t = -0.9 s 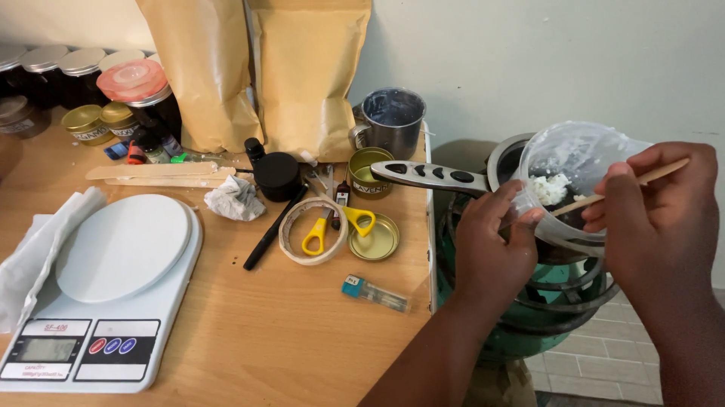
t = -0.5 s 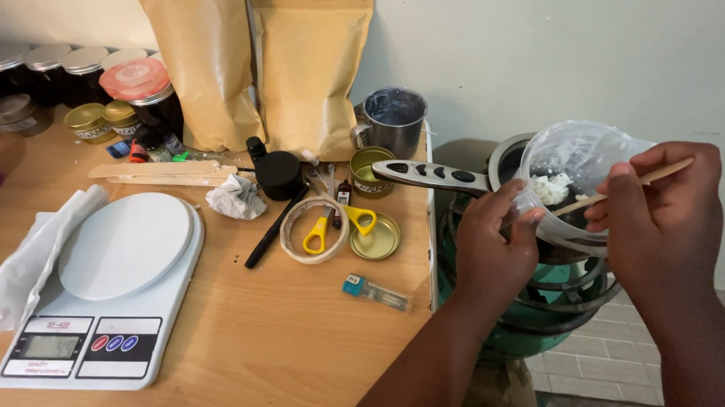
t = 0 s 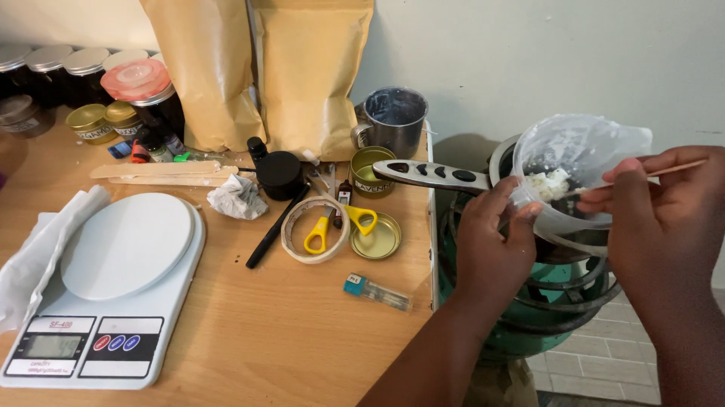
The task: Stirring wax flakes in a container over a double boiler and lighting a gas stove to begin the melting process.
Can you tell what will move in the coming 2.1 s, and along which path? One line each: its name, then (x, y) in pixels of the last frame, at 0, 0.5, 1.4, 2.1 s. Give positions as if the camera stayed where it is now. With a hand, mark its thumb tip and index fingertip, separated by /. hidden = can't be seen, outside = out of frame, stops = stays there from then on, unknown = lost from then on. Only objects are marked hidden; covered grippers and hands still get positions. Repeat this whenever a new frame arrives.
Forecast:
wooden stirring stick: (634, 177) (611, 178) (601, 184) (608, 186)
right hand: (634, 158)/(651, 163) (617, 161)/(629, 160) (582, 165)/(602, 176) (608, 161)/(628, 167)

